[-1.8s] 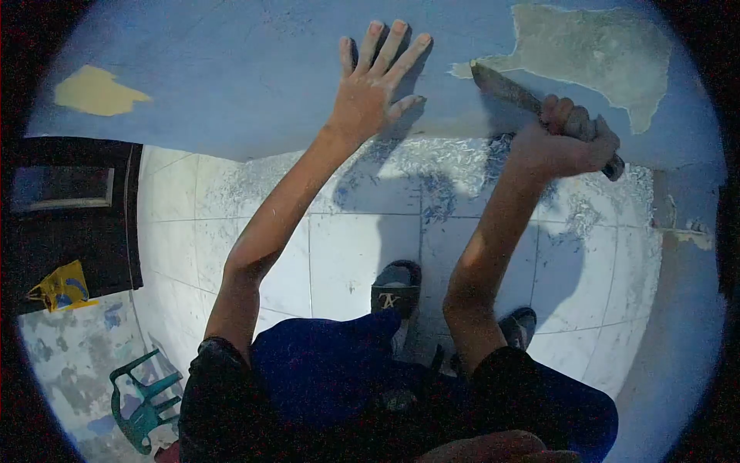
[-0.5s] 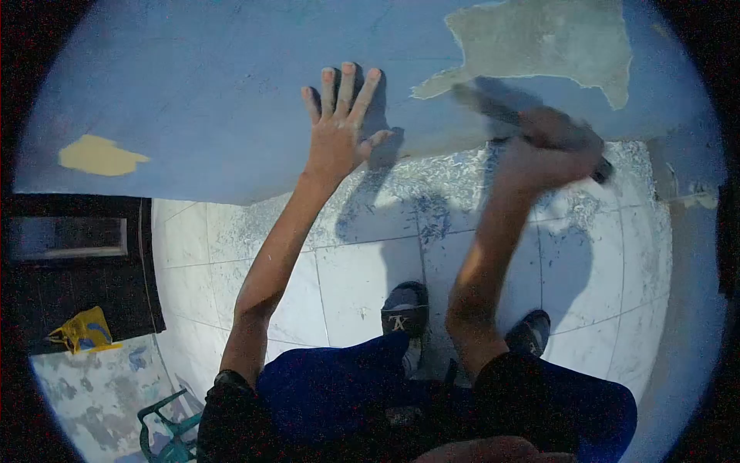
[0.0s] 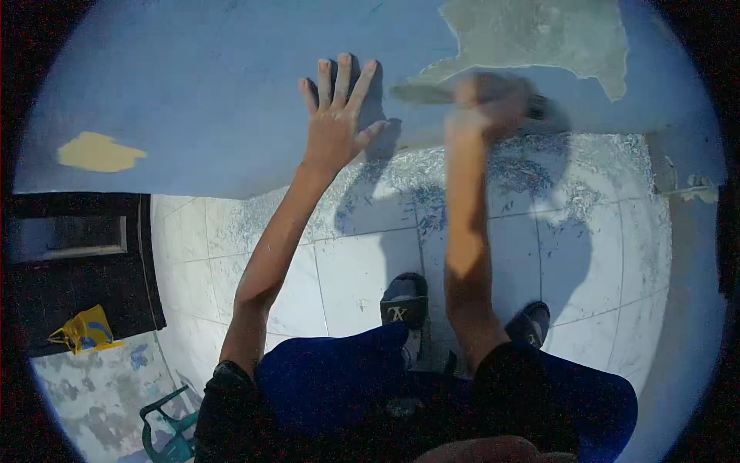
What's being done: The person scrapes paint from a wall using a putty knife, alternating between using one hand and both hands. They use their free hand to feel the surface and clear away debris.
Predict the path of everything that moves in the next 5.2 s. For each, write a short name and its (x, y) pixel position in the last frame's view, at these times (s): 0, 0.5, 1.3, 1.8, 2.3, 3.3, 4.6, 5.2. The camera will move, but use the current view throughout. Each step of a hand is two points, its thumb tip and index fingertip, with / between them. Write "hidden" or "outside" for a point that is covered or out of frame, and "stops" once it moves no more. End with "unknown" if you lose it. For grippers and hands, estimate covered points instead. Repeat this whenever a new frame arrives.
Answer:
metal putty knife with dark handle: (465, 95) (524, 124) (472, 108) (517, 97) (594, 100) (560, 91) (482, 73) (473, 180)
right hand: (557, 107)/(525, 109) (563, 116)/(533, 119) (541, 104)/(509, 102) (592, 113)/(563, 108) (634, 105)/(612, 126) (635, 130)/(593, 110) (572, 85)/(544, 79) (566, 175)/(516, 195)

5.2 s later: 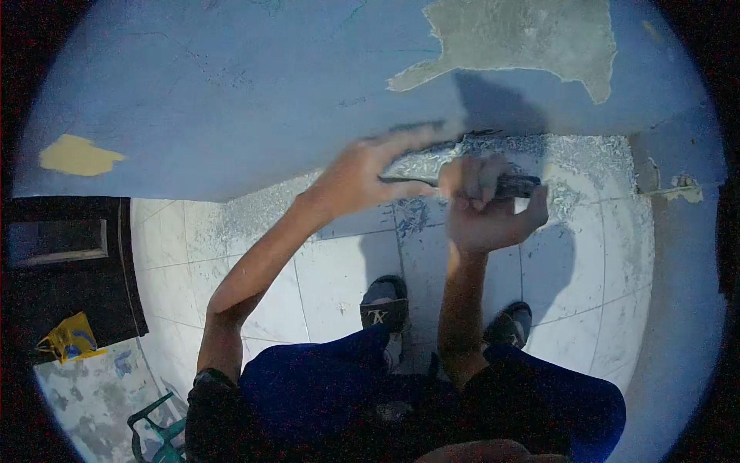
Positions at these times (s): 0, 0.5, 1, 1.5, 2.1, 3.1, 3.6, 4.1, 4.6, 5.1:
metal putty knife with dark handle: (453, 184) (467, 178) (533, 94) (566, 114) (550, 94) (567, 107) (566, 101) (564, 91) (552, 97) (550, 96)
left hand: (426, 186)/(425, 139) (436, 182)/(425, 179) (348, 27)/outside (348, 26)/outside (343, 29)/outside (363, 41)/outside (368, 43)/outside unknown
right hand: (548, 179)/(497, 200) (567, 167)/(532, 185) (638, 159)/(596, 153) (644, 170)/(606, 161) (654, 157)/(623, 158) (622, 108)/(616, 115) (618, 96)/(594, 103) (630, 110)/(617, 125) (642, 136)/(617, 150) (613, 101)/(611, 122)

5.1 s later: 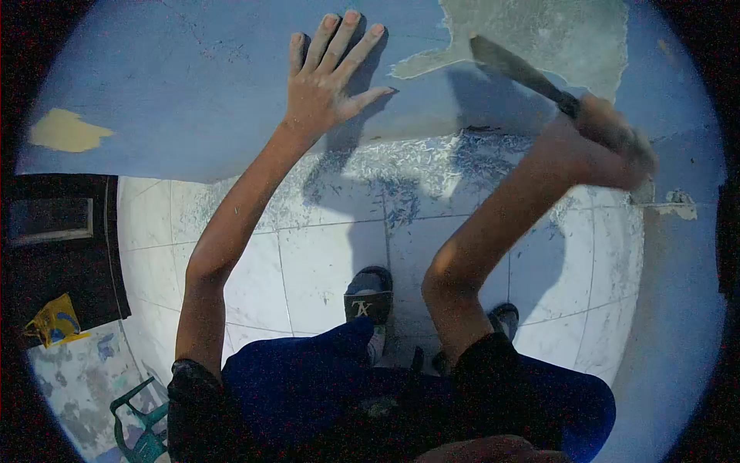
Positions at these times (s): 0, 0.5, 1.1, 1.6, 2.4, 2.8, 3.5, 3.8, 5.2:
metal putty knife with dark handle: (560, 98) (543, 80) (468, 212) (458, 215) (590, 128) (598, 113) (543, 79) (486, 66) (567, 106)
left hand: (387, 92)/(382, 37) (387, 97)/(382, 41) (371, 145)/(379, 99) (398, 137)/(411, 94) (326, 14)/outside (321, 8)/outside (302, 8)/outside unknown
right hand: (622, 111)/(619, 131) (628, 103)/(604, 123) (534, 189)/(522, 214) (514, 177)/(511, 208) (668, 166)/(648, 196) (610, 90)/(615, 114) (612, 87)/(614, 111) (596, 86)/(589, 99) (626, 130)/(617, 140)

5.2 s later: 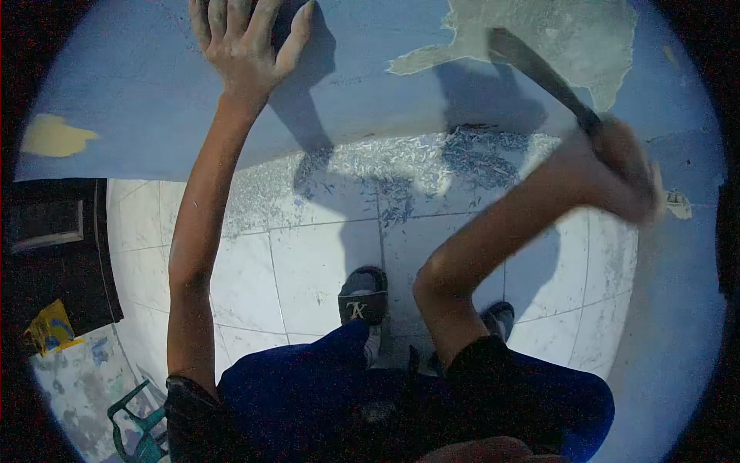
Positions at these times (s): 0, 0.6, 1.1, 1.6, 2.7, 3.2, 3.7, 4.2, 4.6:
metal putty knife with dark handle: (580, 111) (565, 99) (555, 92) (597, 132) (495, 213) (503, 219) (540, 225) (538, 232) (580, 201)
large blue paint flake: hidden hidden hidden hidden (242, 165) (239, 175) (412, 70) (498, 46) outside

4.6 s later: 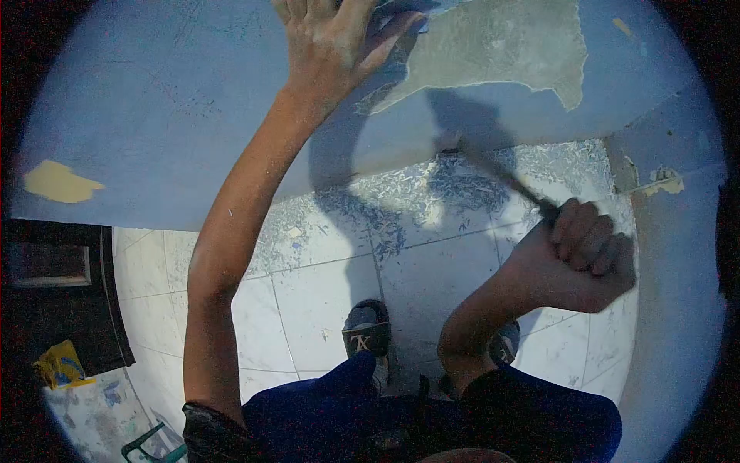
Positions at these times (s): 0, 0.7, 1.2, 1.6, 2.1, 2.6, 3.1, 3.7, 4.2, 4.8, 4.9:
metal putty knife with dark handle: (540, 204) (508, 20) (495, 47) (551, 126) (463, 108) (489, 97) (546, 107) (548, 108) (495, 87) (489, 84) (505, 103)
large blue paint flake: (407, 14) (417, 18) (412, 22) (378, 192) stops
left hand: (400, 8)/outside (374, 35)/(361, 17) (368, 44)/(355, 24) (272, 47)/(247, 16) (267, 65)/(260, 27) (272, 67)/(265, 27) (271, 69)/(262, 30) stops
right hand: (631, 249)/(599, 273) (709, 185)/(631, 163) (709, 230)/(627, 177) (674, 215)/(623, 214) (582, 139)/(543, 135) (615, 158)/(558, 133) (587, 105)/(593, 117) (594, 110)/(579, 122) (606, 124)/(582, 108) (604, 129)/(587, 112) (601, 124)/(589, 117)

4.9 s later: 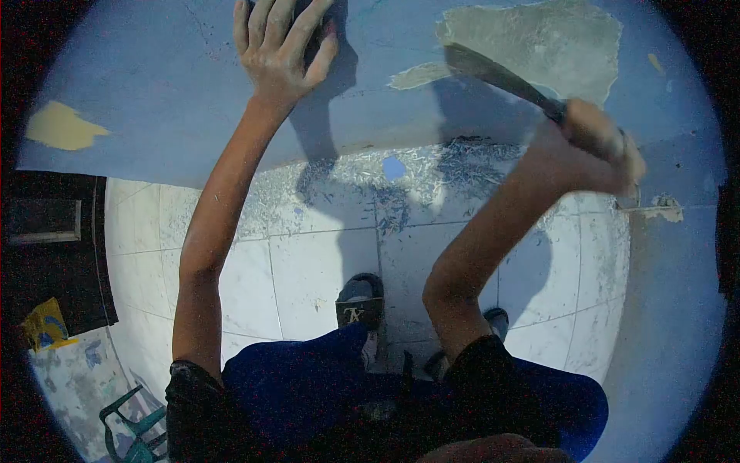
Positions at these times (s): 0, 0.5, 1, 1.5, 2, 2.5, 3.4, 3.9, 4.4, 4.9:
metal putty knife with dark handle: (547, 105) (529, 93) (512, 114) (500, 89) (562, 124) (493, 88) (476, 196) (438, 222) (455, 224) (516, 188)
left hand: (319, 27)/outside (324, 28)/outside (323, 30)/outside (325, 29)/outside (320, 28)/outside (322, 27)/outside (442, 190)/(441, 167) (426, 243)/(416, 240) (421, 240)/(420, 239) (392, 176)/(393, 173)
right hand: (628, 145)/(618, 136) (613, 135)/(594, 134) (596, 144)/(563, 134) (582, 125)/(547, 122) (617, 155)/(589, 162) (595, 134)/(561, 134) (575, 206)/(536, 223) (495, 191)/(472, 209) (530, 197)/(511, 212) (592, 212)/(562, 223)

